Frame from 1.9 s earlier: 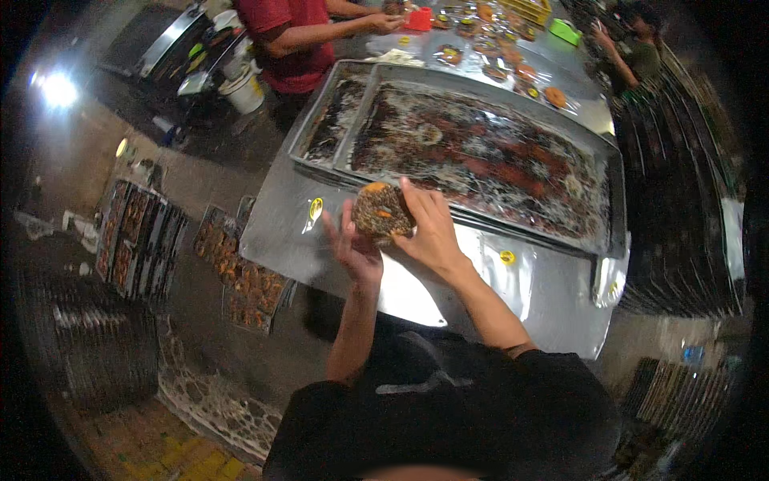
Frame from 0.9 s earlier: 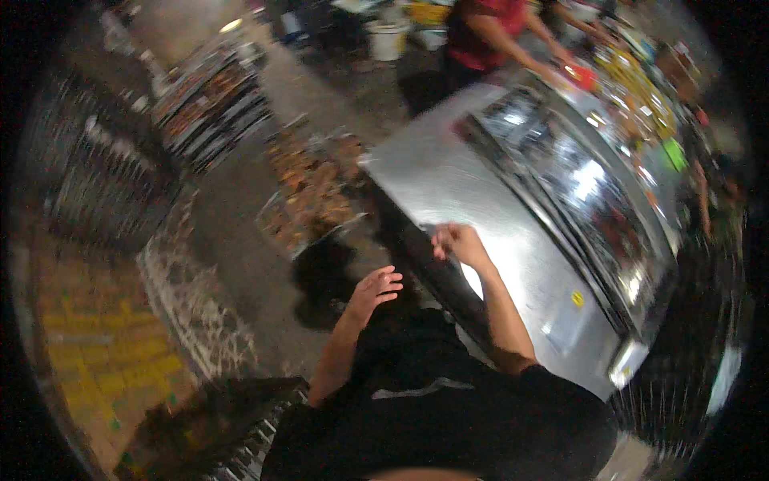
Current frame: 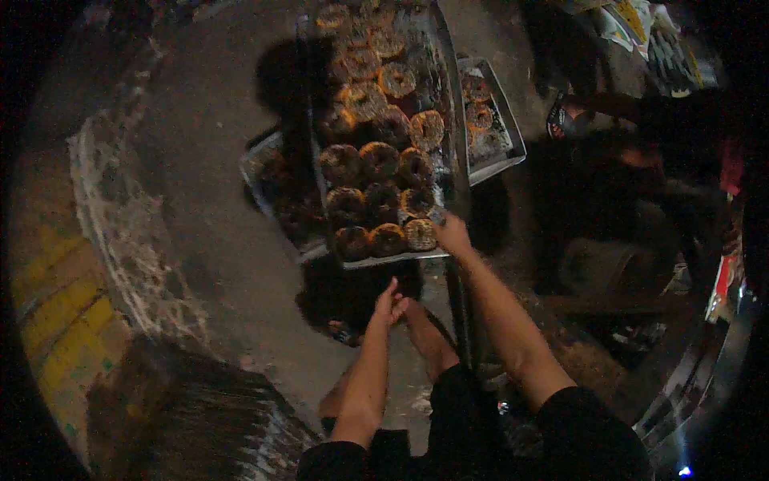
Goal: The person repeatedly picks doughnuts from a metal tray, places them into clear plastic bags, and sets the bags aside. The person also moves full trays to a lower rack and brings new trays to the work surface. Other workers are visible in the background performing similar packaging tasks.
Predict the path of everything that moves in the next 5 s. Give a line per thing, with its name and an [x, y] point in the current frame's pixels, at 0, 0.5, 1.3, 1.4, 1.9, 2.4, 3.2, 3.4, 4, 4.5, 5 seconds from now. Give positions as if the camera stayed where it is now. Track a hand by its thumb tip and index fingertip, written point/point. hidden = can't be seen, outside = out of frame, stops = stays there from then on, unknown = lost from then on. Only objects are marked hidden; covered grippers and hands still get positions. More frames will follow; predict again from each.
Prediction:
metal doughnut tray: [379, 132] [366, 173] [372, 200] [379, 199] [380, 185] [330, 164] [382, 158] stops
clear plastic bag with yellow sticker: hidden hidden hidden hidden hidden hidden [334, 320] [334, 320] [328, 329] [311, 357] [230, 312]
left hand: [393, 278]/[398, 286] [335, 292]/[334, 294] [274, 336]/[267, 331] [267, 347]/[261, 342] [190, 241]/[191, 234] [139, 145]/[143, 145] [179, 288]/[182, 286] [208, 306]/[210, 304] [318, 318]/[319, 313] [316, 351]/[320, 343] [244, 270]/[261, 245]
right hand: [432, 226]/[440, 213] [439, 145]/[456, 147] [444, 206]/[447, 212] [454, 242]/[458, 246] [406, 309]/[403, 308] [345, 302]/[364, 291] [284, 273]/[315, 293] [268, 307]/[279, 299] [306, 351]/[315, 342] [322, 344]/[323, 330] [355, 295]/[389, 302]

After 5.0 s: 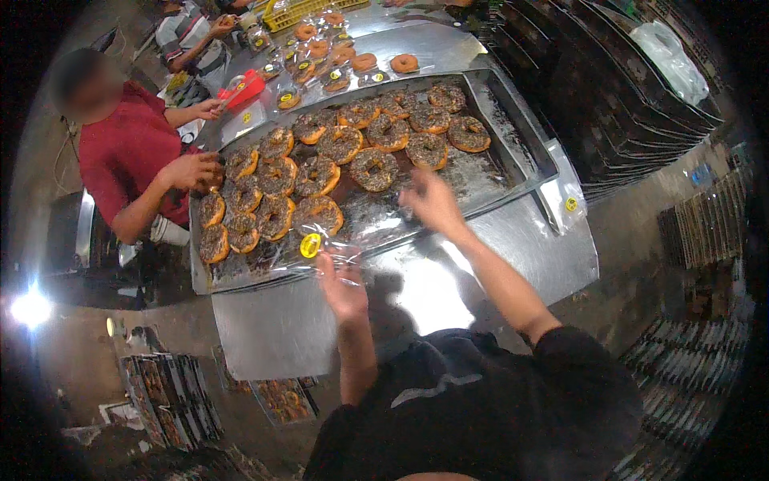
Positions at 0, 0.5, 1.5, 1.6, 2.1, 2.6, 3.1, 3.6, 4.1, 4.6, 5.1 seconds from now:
chocolate sprinkle doughnut: [427, 150] [400, 201] [356, 21] [356, 21] hidden hidden hidden hidden hidden hidden hidden
clear plastic bag with yellow sticker: [333, 256] [282, 259] [353, 23] [353, 23] hidden hidden hidden hidden hidden hidden hidden
chocolate sprinkle doughnut: [469, 133] [469, 133] [469, 133] [469, 133] [469, 133] [469, 133] [475, 129] [388, 262] [375, 259] [352, 41] hidden
clear plastic bag with yellow sticker: hidden hidden [437, 269] [426, 268] [446, 278] [375, 252] [295, 278] [340, 238] [374, 252] [352, 41] hidden
left hand: [329, 252]/[329, 238] [281, 261]/[273, 248] [448, 286]/[446, 277] [437, 285]/[440, 281] [468, 291]/[467, 286] [362, 256]/[363, 242] [298, 281]/[278, 270] [347, 259]/[322, 240] [402, 272]/[405, 245] [438, 288]/[436, 287] [474, 305]/[469, 300]
right hand: [410, 193]/[427, 169] [410, 225]/[421, 167] [373, 199]/[374, 153] [417, 279]/[415, 265] [470, 298]/[465, 291] [430, 215]/[422, 205] [455, 130]/[496, 130] [404, 281]/[413, 227] [413, 272]/[427, 236] [432, 286]/[432, 273] [478, 303]/[478, 294]

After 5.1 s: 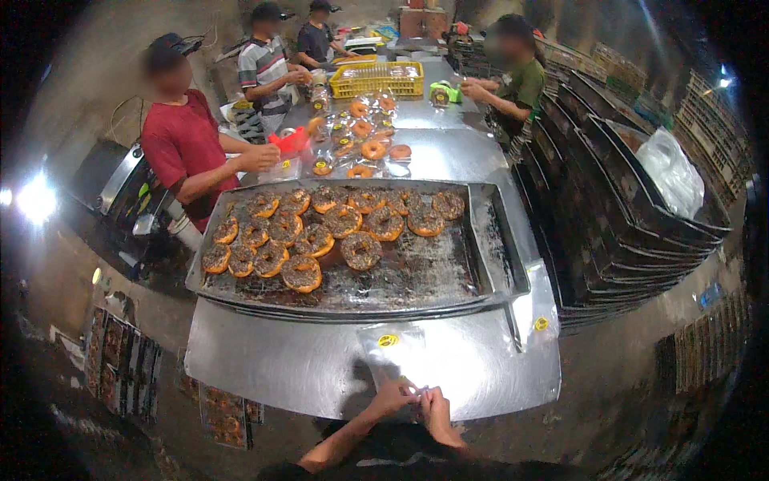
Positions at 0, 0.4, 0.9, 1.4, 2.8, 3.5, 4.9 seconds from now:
chocolate sprinkle doughnut: [361, 250] [361, 250] [367, 247] [326, 327] hidden hidden hidden
clear plastic bag with yellow sticker: [396, 361] [389, 293] [269, 325] [312, 311] hidden hidden hidden
chocolate sprinkle doughnut: [448, 204] [448, 204] [448, 204] [448, 204] [448, 204] [448, 204] [374, 279]
clear plastic bag with yellow sticker: hidden hidden hidden hidden [387, 359] [316, 308] [264, 286]
left hand: [415, 392]/[414, 387] [381, 350]/[372, 331] [251, 323]/[254, 314] [300, 319]/[289, 301] [395, 388]/[397, 385] [320, 309]/[323, 298] [261, 294]/[257, 282]
right hand: [420, 392]/[424, 385] [418, 317]/[393, 302] [360, 265]/[389, 233] [340, 349]/[345, 297] [398, 397]/[400, 391] [378, 298]/[384, 278] [384, 298]/[402, 254]

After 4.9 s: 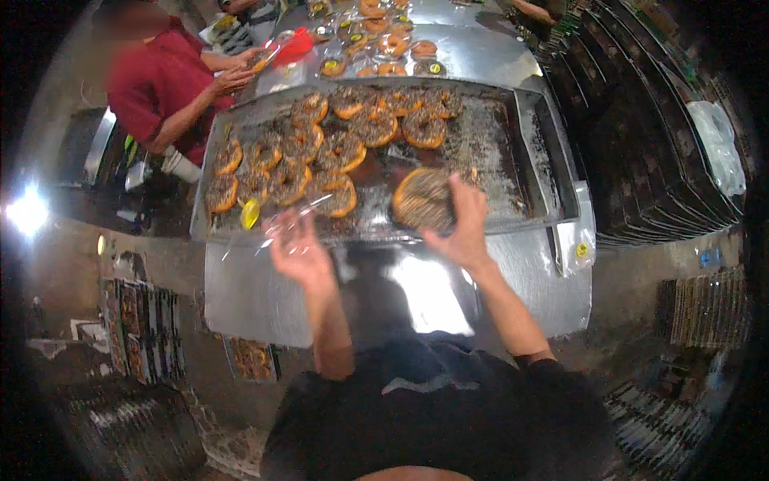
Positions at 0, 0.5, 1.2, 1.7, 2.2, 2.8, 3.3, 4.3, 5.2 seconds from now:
chocolate sprinkle doughnut: [425, 201] [397, 248] hidden hidden hidden hidden hidden hidden hidden
clear plastic bag with yellow sticker: [282, 222] [395, 245] hidden hidden hidden hidden hidden hidden hidden
chocolate sprinkle doughnut: [463, 178] [463, 178] [463, 178] [463, 178] [463, 178] [458, 185] [414, 253] [434, 54] hidden
clear plastic bag with yellow sticker: hidden hidden [424, 275] [438, 310] [388, 250] [326, 238] [386, 233] [434, 54] hidden
clear plastic bag with yellow sticker: hidden hidden hidden hidden hidden hidden hidden [430, 296] [293, 272]
left hand: [281, 235]/[273, 219] [394, 255]/[418, 239] [428, 296]/[427, 288] [447, 320]/[446, 316] [379, 251]/[387, 238] [320, 237]/[316, 221] [393, 247]/[393, 221] [434, 305]/[434, 303] [286, 285]/[286, 267]
right hand: [432, 221]/[457, 170] [407, 279]/[457, 227] [439, 336]/[442, 331] [455, 326]/[451, 318] [434, 260]/[408, 252] [463, 209]/[466, 150] [421, 271]/[468, 226] [430, 325]/[433, 322] [337, 261]/[337, 233]

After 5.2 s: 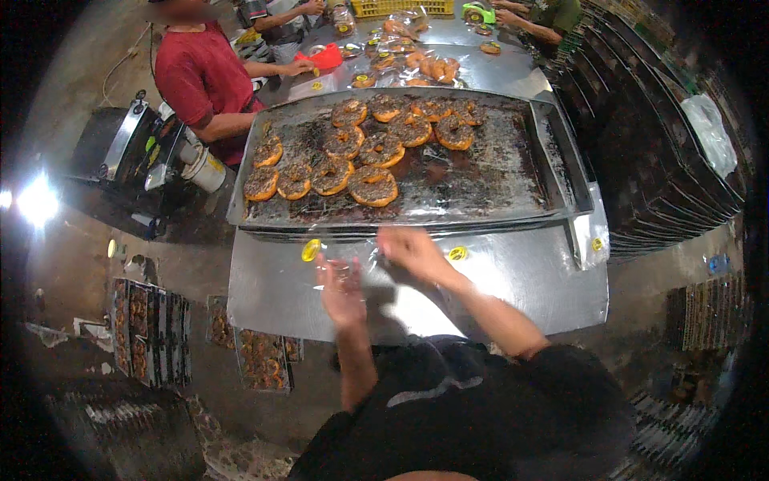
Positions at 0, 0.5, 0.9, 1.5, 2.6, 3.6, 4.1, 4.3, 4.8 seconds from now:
chocolate sprinkle doughnut: [373, 186] [354, 229] [376, 208] [457, 36] hidden hidden hidden hidden hidden
clear plastic bag with yellow sticker: [336, 256] [269, 246] [373, 207] [457, 36] hidden hidden hidden hidden hidden
chocolate sprinkle doughnut: [455, 133] [455, 133] [455, 133] [455, 133] [455, 133] [414, 212] [462, 78] [441, 65] [441, 65]
clear plastic bag with yellow sticker: hidden hidden hidden [449, 277] [346, 225] [400, 203] [449, 79] [441, 65] [441, 65]
left hand: [330, 267]/[328, 253] [275, 249]/[267, 239] [366, 223]/[380, 201] [454, 298]/[458, 296] [347, 215]/[344, 205] [404, 218]/[421, 195] [465, 310]/[466, 300] [454, 297]/[455, 290] [486, 290]/[492, 285]
right hand: [385, 242]/[383, 218] [367, 242]/[371, 197] [384, 241]/[427, 195] [443, 263]/[454, 253] [422, 173]/[446, 150] [422, 239]/[471, 188] [449, 129]/[461, 105] [446, 276]/[450, 270] [499, 273]/[488, 271]

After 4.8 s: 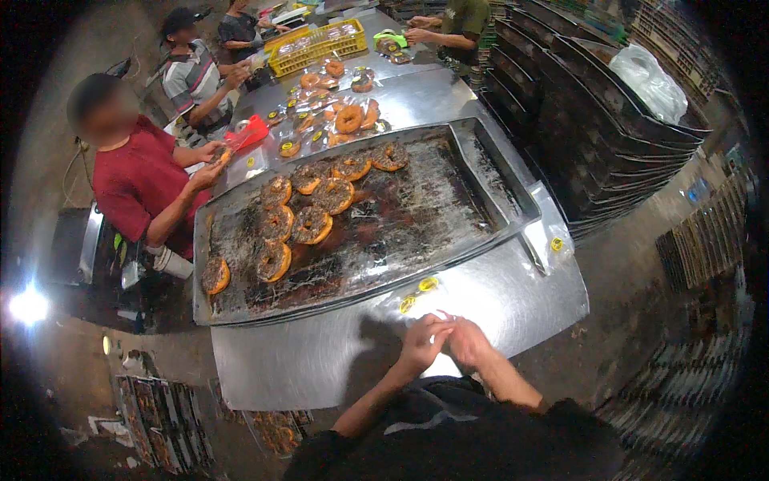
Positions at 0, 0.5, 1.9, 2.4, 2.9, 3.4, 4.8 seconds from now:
chocolate sprinkle doughnut: [389, 158] [389, 158] [356, 296] [366, 314] [394, 282] [348, 119] hidden
clear plastic bag with yellow sticker: [421, 319] [302, 290] [299, 298] [344, 295] [397, 282] [348, 119] hidden
chocolate sprinkle doughnut: [352, 167] [352, 167] [352, 167] [352, 167] [352, 167] [352, 167] [367, 198]
clear plastic bag with yellow sticker: hidden hidden hidden hidden [411, 326] [417, 323] [272, 313]
left hand: [442, 333]/[447, 328] [301, 293]/[294, 285] [315, 313]/[296, 295] [329, 312]/[353, 282] [419, 337]/[418, 330] [422, 344]/[422, 340] [259, 323]/[255, 312]
right hand: [451, 314]/[441, 313] [380, 208]/[393, 171] [381, 322]/[362, 268] [377, 334]/[401, 281] [408, 257]/[409, 249] [428, 370]/[428, 366] [379, 210]/[370, 168]

